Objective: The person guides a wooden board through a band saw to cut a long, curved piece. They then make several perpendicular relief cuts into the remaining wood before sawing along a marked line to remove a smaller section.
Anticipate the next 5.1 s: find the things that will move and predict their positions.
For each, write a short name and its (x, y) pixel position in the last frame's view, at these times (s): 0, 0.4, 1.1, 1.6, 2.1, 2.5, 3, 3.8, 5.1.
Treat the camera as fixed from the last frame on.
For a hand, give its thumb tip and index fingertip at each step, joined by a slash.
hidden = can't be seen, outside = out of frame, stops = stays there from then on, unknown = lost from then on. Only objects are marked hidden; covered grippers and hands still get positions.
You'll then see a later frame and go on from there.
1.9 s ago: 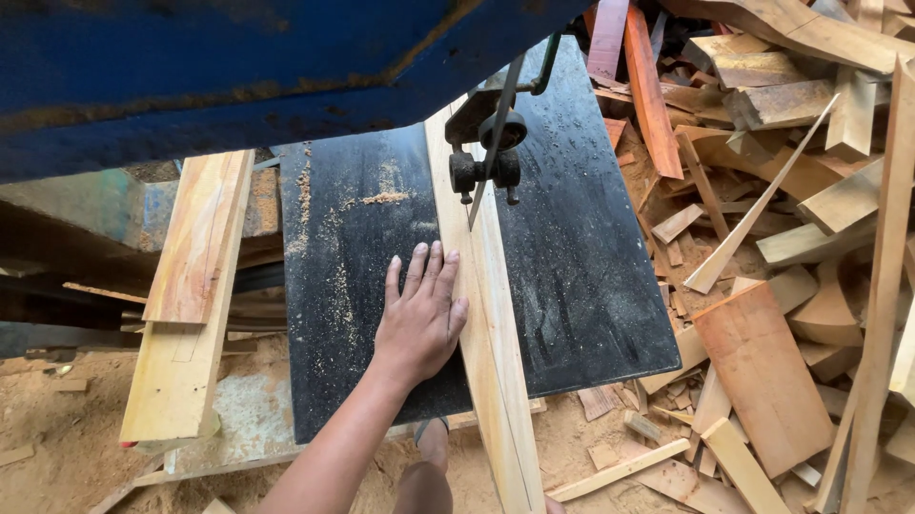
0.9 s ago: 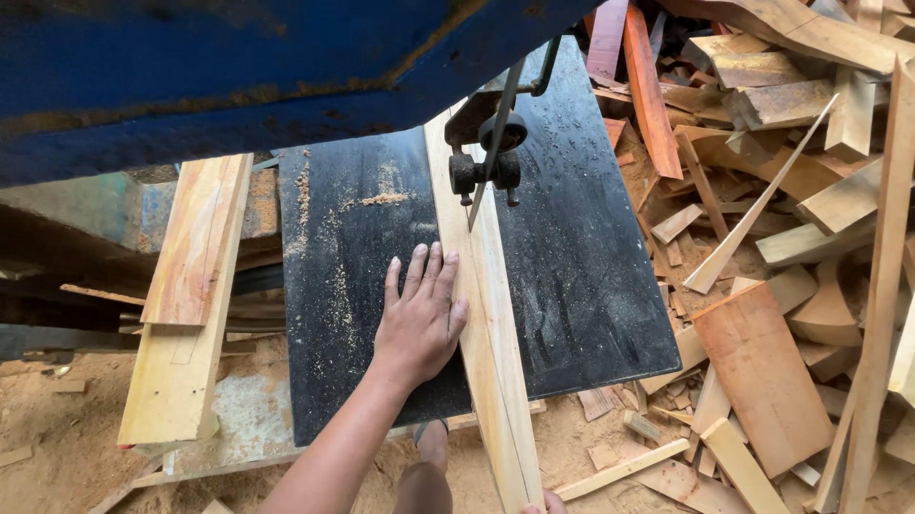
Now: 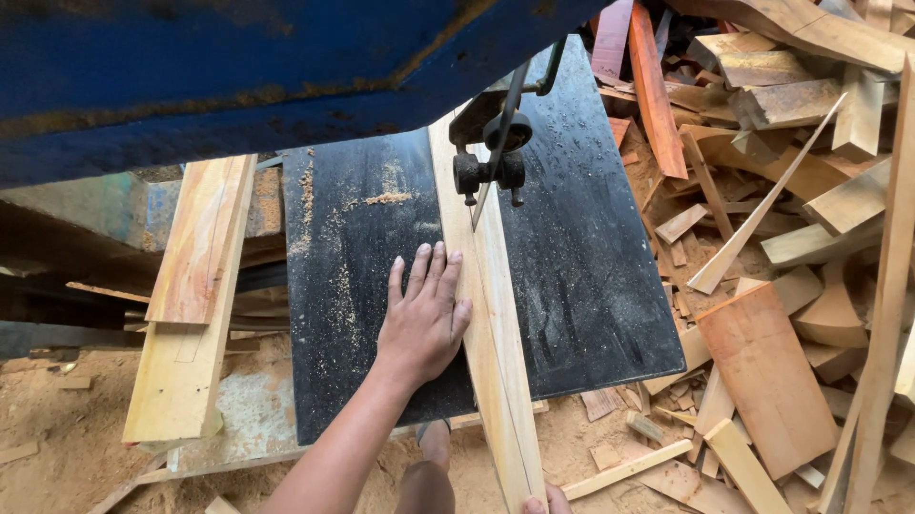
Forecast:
long pale wooden board with pencil line: (489, 314) (489, 312) (488, 310) (487, 308) (488, 306) (487, 304) (486, 300) (486, 296) (484, 291)
right hand: (531, 500)/(523, 477) (534, 494)/(534, 475) (533, 485)/(532, 471) (532, 481)/(531, 465) (529, 477)/(529, 461) (528, 471)/(525, 455) (524, 464)/(520, 449) (521, 452)/(518, 441) (517, 435)/(504, 427)

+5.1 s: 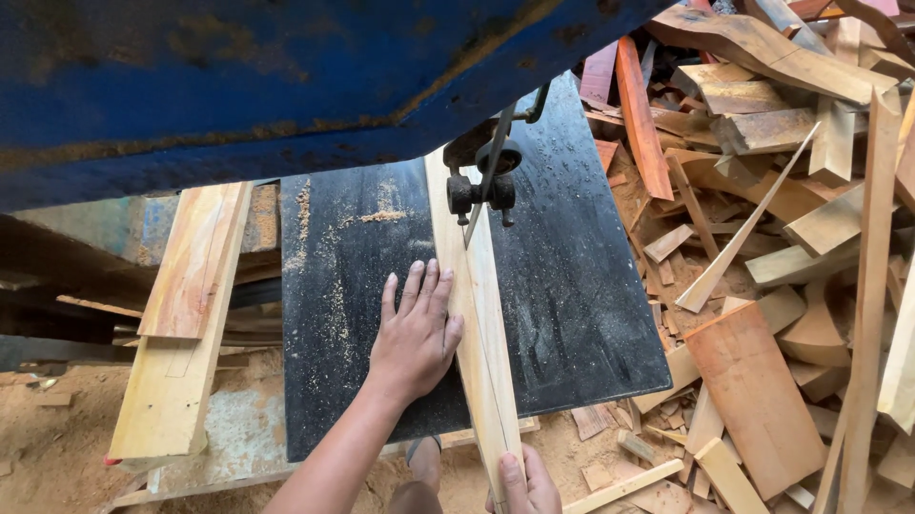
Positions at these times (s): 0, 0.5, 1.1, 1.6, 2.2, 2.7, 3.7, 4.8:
left hand: (457, 317)/(443, 272) (457, 316)/(443, 270) (457, 315)/(443, 270) (459, 316)/(443, 270) (460, 315)/(445, 269) (458, 332)/(441, 284) outside/(471, 406) outside/(467, 395)
right hand: (510, 455)/(498, 447) (510, 447)/(496, 441) (506, 436)/(490, 437) (507, 432)/(491, 434) (510, 426)/(495, 432) (542, 466)/(528, 435) outside/(519, 417) outside/(519, 405)

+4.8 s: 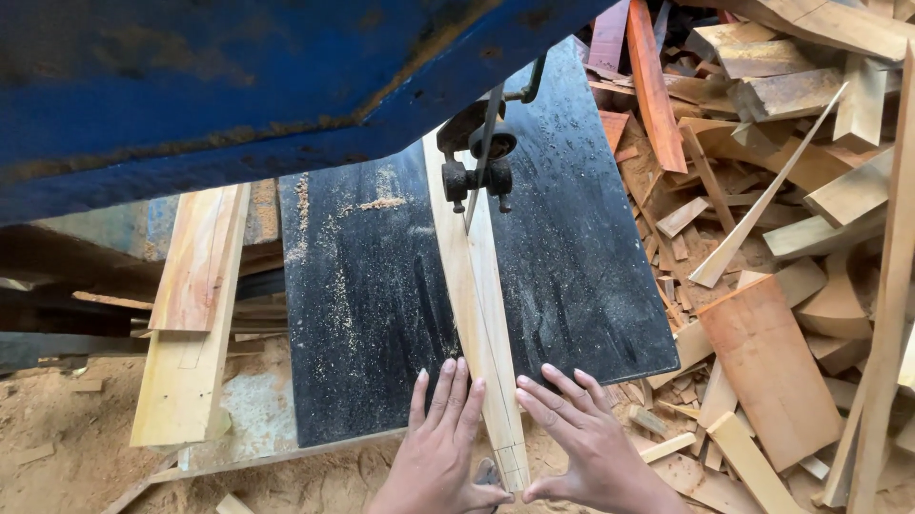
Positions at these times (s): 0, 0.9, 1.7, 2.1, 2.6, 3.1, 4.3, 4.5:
left hand: (514, 499)/(470, 379) (512, 491)/(471, 373) (510, 484)/(468, 370) (509, 483)/(469, 367) (509, 481)/(469, 365) (508, 479)/(468, 363) (503, 470)/(466, 354) (502, 470)/(466, 352)
right hand: (520, 505)/(522, 389) (516, 498)/(520, 384) (516, 493)/(518, 380) (516, 489)/(518, 378) (515, 488)/(518, 375) (515, 485)/(518, 373) (512, 478)/(515, 366) (513, 476)/(515, 364)

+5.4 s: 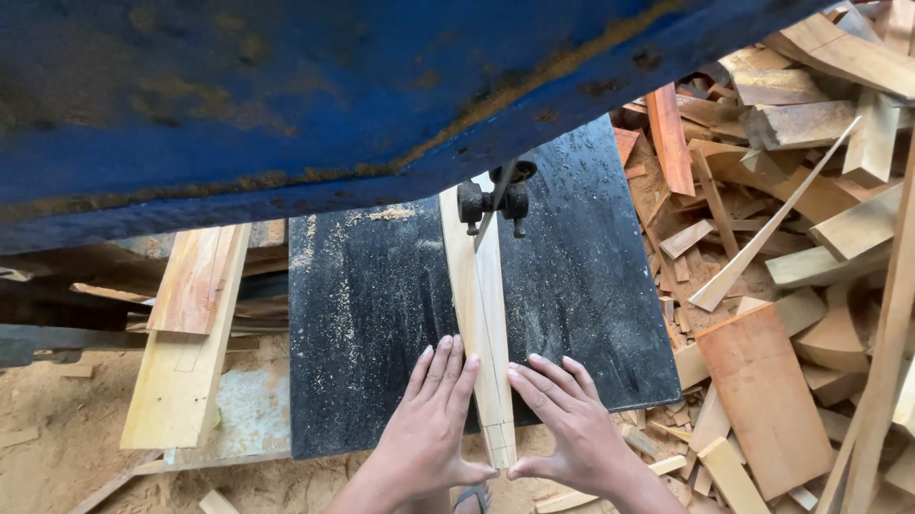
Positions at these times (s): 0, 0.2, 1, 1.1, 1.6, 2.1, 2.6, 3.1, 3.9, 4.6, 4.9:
left hand: (493, 473)/(465, 355) (495, 471)/(466, 354) (493, 462)/(465, 346) (491, 463)/(464, 346) (495, 457)/(465, 342) (492, 453)/(463, 337) (488, 451)/(465, 334) (490, 447)/(463, 330) (492, 444)/(463, 321) (491, 430)/(462, 312) (491, 428)/(463, 309)
right hand: (505, 481)/(514, 370) (506, 478)/(515, 369) (503, 472)/(513, 361) (502, 471)/(512, 361) (504, 464)/(514, 358) (502, 462)/(512, 353) (501, 459)/(512, 350) (501, 455)/(511, 348) (501, 446)/(511, 339) (499, 436)/(511, 329) (499, 434)/(510, 328)

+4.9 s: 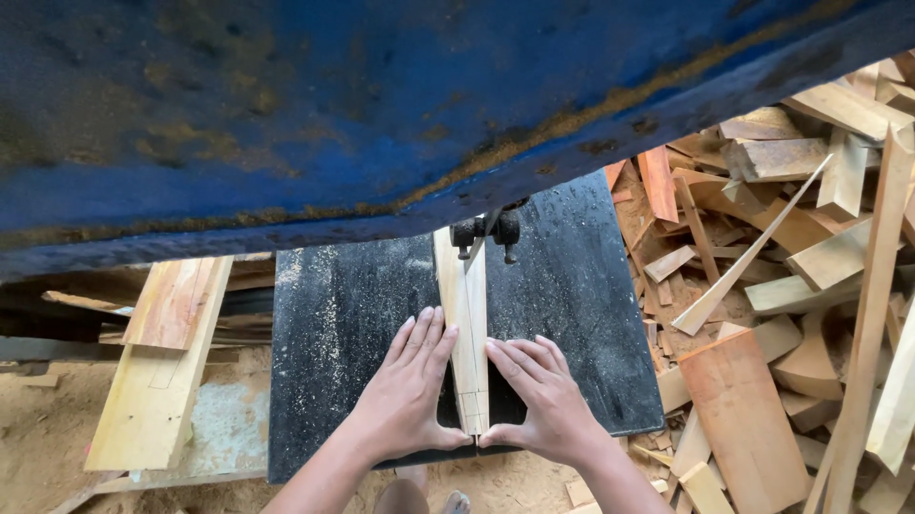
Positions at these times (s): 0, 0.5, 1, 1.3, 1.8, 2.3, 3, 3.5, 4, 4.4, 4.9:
left hand: (470, 442)/(446, 322) (464, 437)/(445, 318) (464, 434)/(445, 312) (462, 430)/(444, 311) (463, 424)/(445, 305) (461, 416)/(443, 298) (463, 414)/(443, 289) (459, 405)/(441, 287) (458, 401)/(439, 284) (456, 399)/(439, 282) (456, 395)/(441, 275)
right hand: (477, 448)/(492, 342) (477, 443)/(489, 337) (475, 438)/(488, 334) (474, 435)/(487, 332) (476, 428)/(488, 326) (475, 420)/(485, 319) (473, 412)/(484, 314) (473, 407)/(485, 312) (479, 416)/(490, 323) (518, 397)/(544, 336) (517, 401)/(541, 340)

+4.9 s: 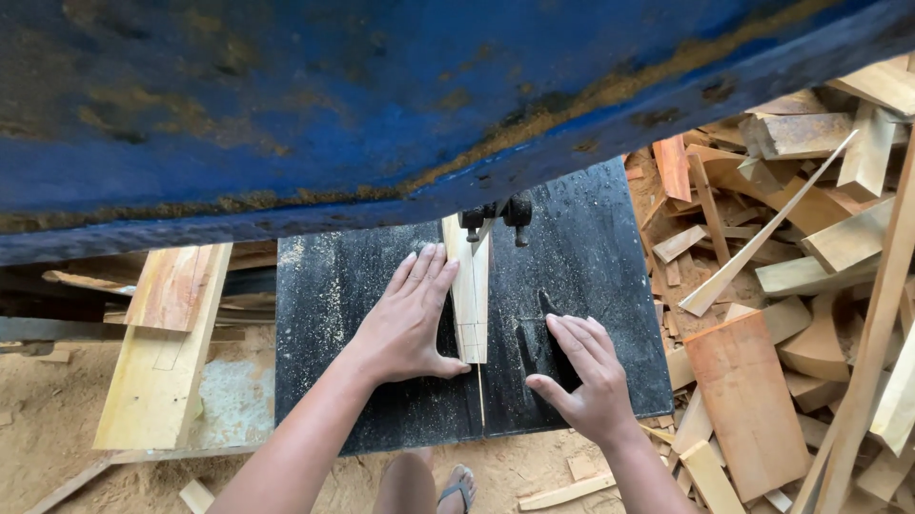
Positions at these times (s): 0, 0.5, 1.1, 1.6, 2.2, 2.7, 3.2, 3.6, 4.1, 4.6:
left hand: (465, 375)/(450, 254) (464, 371)/(449, 250) (466, 368)/(450, 246) (465, 362)/(447, 245) (466, 357)/(448, 241) (465, 354)/(447, 239) (464, 350)/(447, 236) (464, 348)/(447, 233) stops

